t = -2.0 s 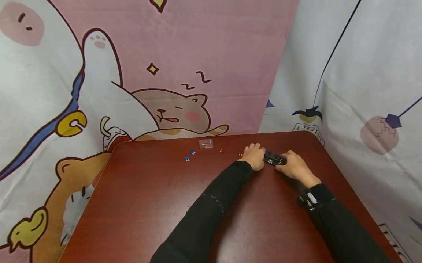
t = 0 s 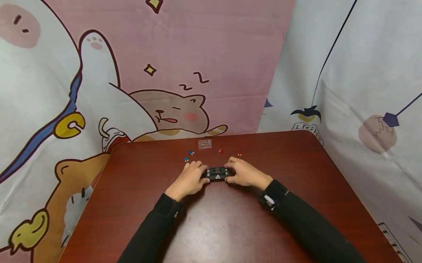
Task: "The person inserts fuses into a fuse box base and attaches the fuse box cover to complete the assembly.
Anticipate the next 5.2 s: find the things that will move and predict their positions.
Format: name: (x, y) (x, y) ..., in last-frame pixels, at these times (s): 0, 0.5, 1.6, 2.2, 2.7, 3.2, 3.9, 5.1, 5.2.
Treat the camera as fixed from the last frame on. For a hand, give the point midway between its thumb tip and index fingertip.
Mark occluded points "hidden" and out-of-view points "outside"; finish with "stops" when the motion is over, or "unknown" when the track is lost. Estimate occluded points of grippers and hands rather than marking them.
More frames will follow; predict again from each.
red blade fuse: (240, 153) (240, 153) (240, 153) (240, 153) (239, 153) (240, 153) (239, 154) (222, 163) (222, 165)
right hand: (224, 176) (224, 176) (239, 149) (239, 150) (239, 153) (239, 153) (239, 153) (222, 165) (221, 167)

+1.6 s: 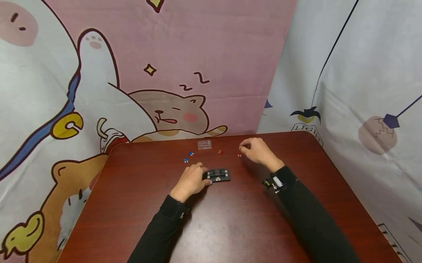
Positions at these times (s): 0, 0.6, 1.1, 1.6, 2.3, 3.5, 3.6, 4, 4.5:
red blade fuse: (240, 154) (240, 154) (239, 154) (240, 154) (239, 155) (222, 164) (222, 166) (222, 167) (222, 169)
right hand: (239, 149) (239, 151) (239, 154) (239, 154) (239, 154) (222, 166) (221, 167) stops

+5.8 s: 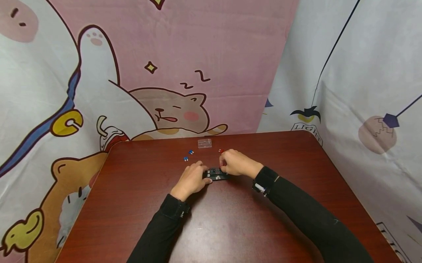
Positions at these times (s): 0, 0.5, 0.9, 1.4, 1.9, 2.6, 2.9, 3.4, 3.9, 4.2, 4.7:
right hand: (221, 170) (221, 170) (221, 170) (221, 170) (221, 169) (226, 159) (226, 155) (224, 153) stops

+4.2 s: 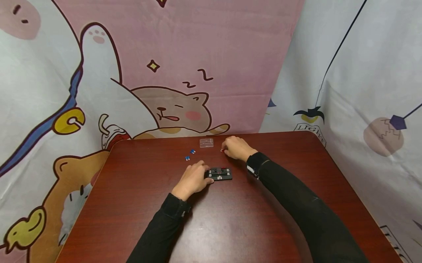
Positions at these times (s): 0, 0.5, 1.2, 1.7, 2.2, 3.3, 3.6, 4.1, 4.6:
red blade fuse: (223, 150) (223, 151) (223, 150) (223, 150) (226, 149) (223, 160) (223, 165) (223, 168) (223, 170)
right hand: (223, 151) (223, 153) (223, 153) (223, 154) (226, 150) (222, 162) (222, 167) (223, 171) (223, 172)

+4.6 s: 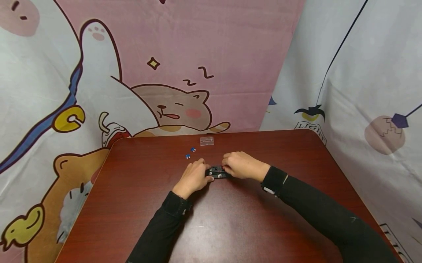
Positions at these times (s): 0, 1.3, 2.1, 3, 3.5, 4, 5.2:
right hand: (223, 170) (224, 172) (223, 172) (223, 159) (222, 171) stops

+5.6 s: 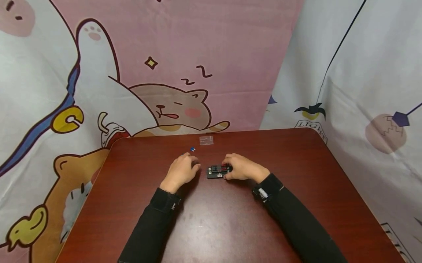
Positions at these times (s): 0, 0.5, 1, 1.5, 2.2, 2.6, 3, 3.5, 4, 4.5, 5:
blue blade fuse: (187, 156) (187, 156) (187, 156) (188, 155) (188, 155) (193, 155) (200, 156) (209, 160) (215, 165) stops
left hand: (198, 165) (184, 153) (185, 155) (184, 156) (184, 156) (190, 155) (197, 156) (207, 160) (213, 165) stops

